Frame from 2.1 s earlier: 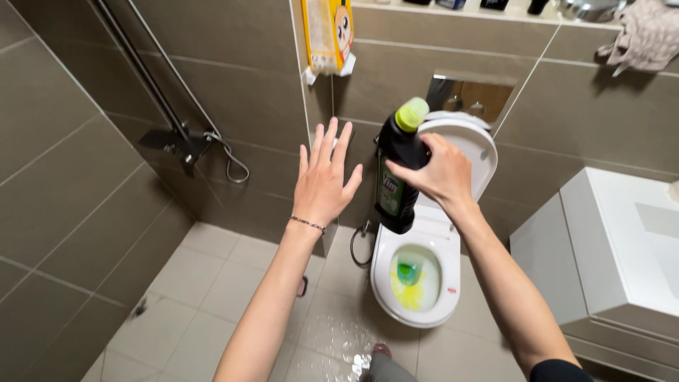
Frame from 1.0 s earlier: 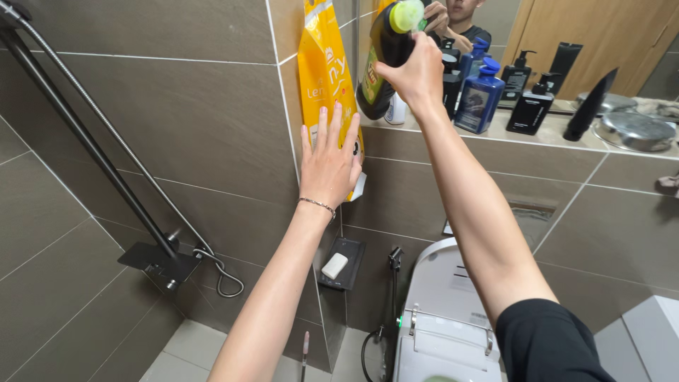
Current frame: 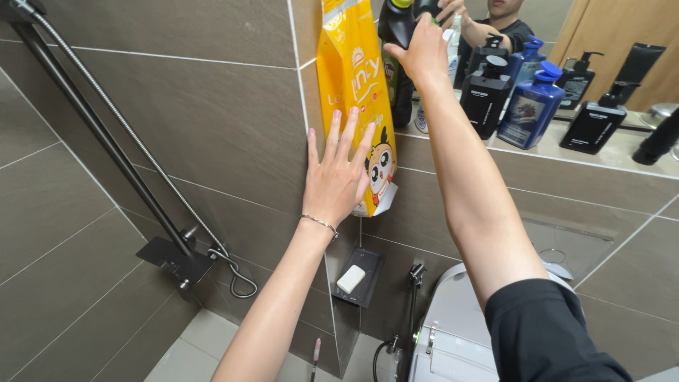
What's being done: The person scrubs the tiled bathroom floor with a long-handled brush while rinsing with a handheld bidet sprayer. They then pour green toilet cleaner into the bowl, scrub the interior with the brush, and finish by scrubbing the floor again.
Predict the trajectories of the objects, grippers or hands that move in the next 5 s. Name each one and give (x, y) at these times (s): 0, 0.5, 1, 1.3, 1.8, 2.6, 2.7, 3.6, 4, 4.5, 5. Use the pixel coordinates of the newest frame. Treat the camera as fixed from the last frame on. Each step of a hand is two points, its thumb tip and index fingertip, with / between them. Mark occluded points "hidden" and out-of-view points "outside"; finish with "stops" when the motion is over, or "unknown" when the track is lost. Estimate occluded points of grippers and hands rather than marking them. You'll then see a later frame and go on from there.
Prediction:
black toilet cleaner bottle with green cap: (398, 59) (394, 76) hidden hidden hidden hidden hidden hidden hidden hidden hidden
long-handled pink scrub brush: (314, 367) (314, 367) (314, 367) (314, 367) outside outside outside outside outside outside outside
left hand: (359, 169)/(372, 123) (354, 185)/(367, 141) (297, 287)/(290, 247) outside/(242, 368) outside outside outside outside outside outside unknown
right hand: (388, 47)/(421, 23) (393, 63)/(416, 38) (381, 217)/(382, 221) outside (347, 378)/(333, 368) outside outside outside outside outside outside

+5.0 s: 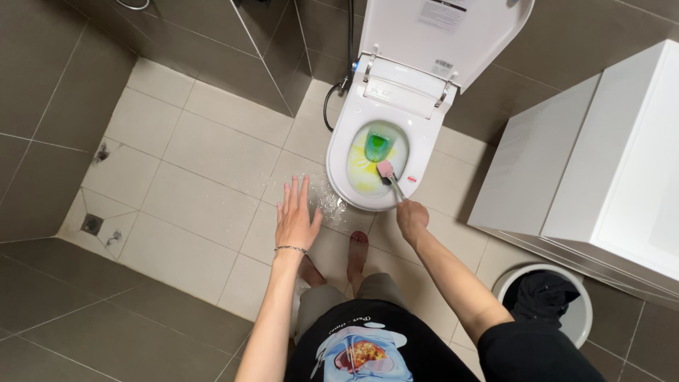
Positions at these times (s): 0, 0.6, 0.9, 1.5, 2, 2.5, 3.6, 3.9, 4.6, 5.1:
long-handled pink scrub brush: (396, 187) (395, 193) (372, 202) (366, 201) (363, 189) (372, 165) (388, 200) (405, 170) (405, 183) (409, 181)
right hand: (404, 213)/(403, 215) (411, 218)/(411, 217) (388, 225)/(387, 224) (382, 237)/(382, 229) (372, 225)/(372, 218) (372, 196)/(370, 191) (409, 224)/(408, 221) (419, 195)/(420, 191) (427, 196)/(429, 199) (427, 196)/(435, 202)

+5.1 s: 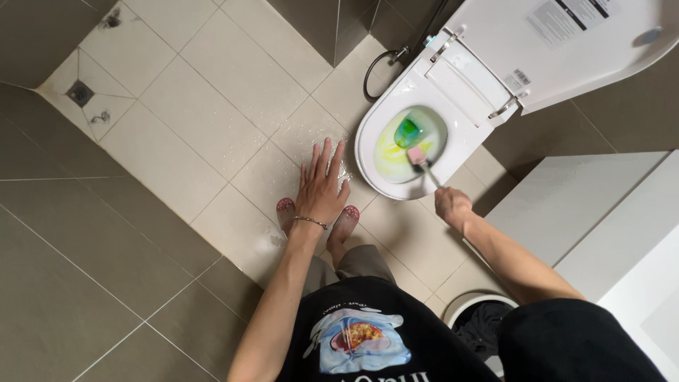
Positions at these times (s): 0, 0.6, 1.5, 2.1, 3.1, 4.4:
long-handled pink scrub brush: (430, 174) (433, 171) (447, 156) (442, 169) (432, 175) (384, 166)
left hand: (345, 184)/(340, 142) (344, 186)/(341, 145) (343, 190)/(339, 149) (342, 190)/(337, 148) (345, 190)/(341, 149) (361, 171)/(367, 129)
right hand: (439, 194)/(443, 202) (443, 196)/(445, 195) (454, 185)/(455, 184) (444, 196)/(443, 192) (449, 199)/(450, 198) (375, 192)/(374, 189)

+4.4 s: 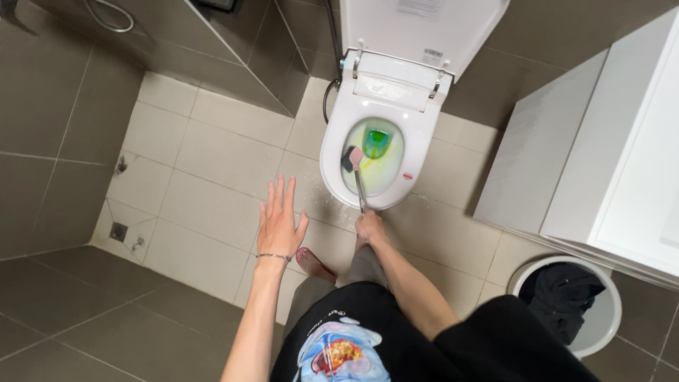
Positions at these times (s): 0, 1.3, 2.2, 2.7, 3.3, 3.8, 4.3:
long-handled pink scrub brush: (360, 187) (388, 175) (385, 192) (398, 186) (415, 180) (428, 159) (393, 204)
left hand: (305, 213)/(291, 177) (319, 201)/(310, 162) (314, 205)/(305, 168) (316, 206)/(305, 169) stops
right hand: (361, 214)/(361, 211) (397, 202)/(397, 200) (388, 219)/(389, 217) (405, 210)/(407, 208) (431, 197)/(440, 211) (436, 175)/(447, 184) (405, 234)/(407, 225)

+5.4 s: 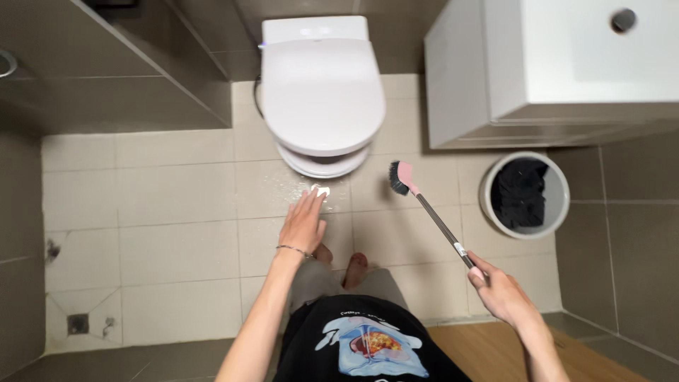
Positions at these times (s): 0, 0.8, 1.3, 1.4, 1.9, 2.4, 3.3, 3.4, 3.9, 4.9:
long-handled pink scrub brush: (437, 221) (340, 251) (217, 271) (190, 273) (144, 256) (134, 204) (145, 183) (139, 205) (170, 192) (158, 246)
left hand: (320, 222)/(320, 193) (290, 275)/(284, 243) (193, 362)/(168, 336) (169, 370)/(139, 347) (107, 365)/(63, 355) (103, 318)/(80, 310) (117, 284)/(96, 278) (117, 283)/(97, 277) (119, 282)/(96, 277) (126, 275)/(102, 280)
right hand: (470, 269)/(470, 250) (368, 275)/(360, 266) (271, 280)/(268, 286) (251, 282)/(246, 287) (183, 261)/(181, 252) (146, 210)/(148, 201) (182, 200)/(174, 189) (178, 211)/(164, 201) (204, 211)/(193, 200) (196, 242)/(179, 235)

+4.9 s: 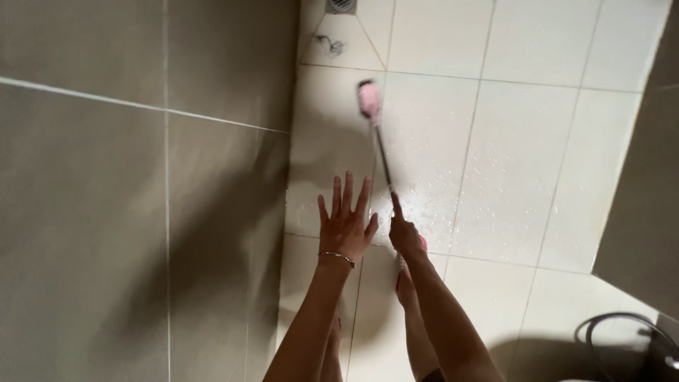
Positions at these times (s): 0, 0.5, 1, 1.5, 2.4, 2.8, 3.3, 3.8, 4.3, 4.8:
long-handled pink scrub brush: (383, 156) (401, 125) (378, 164) (389, 81) (386, 28) (390, 29) (441, 32) (448, 36) (484, 52) (511, 82)
left hand: (376, 215)/(366, 177) (381, 202)/(366, 165) (386, 196)/(367, 160) (389, 192)/(370, 156) (394, 190)/(380, 152) (396, 188)/(381, 150) (400, 189)/(387, 150) (401, 189)/(392, 147) (405, 187)/(398, 146) (409, 194)/(407, 152)
right hand: (395, 223)/(403, 194) (424, 187)/(429, 159) (427, 211)/(426, 184) (424, 145)/(418, 113) (412, 92)/(411, 58) (422, 101)/(416, 64) (462, 93)/(462, 59) (466, 99)/(468, 68) (493, 112)/(500, 97) (513, 131)/(519, 121)

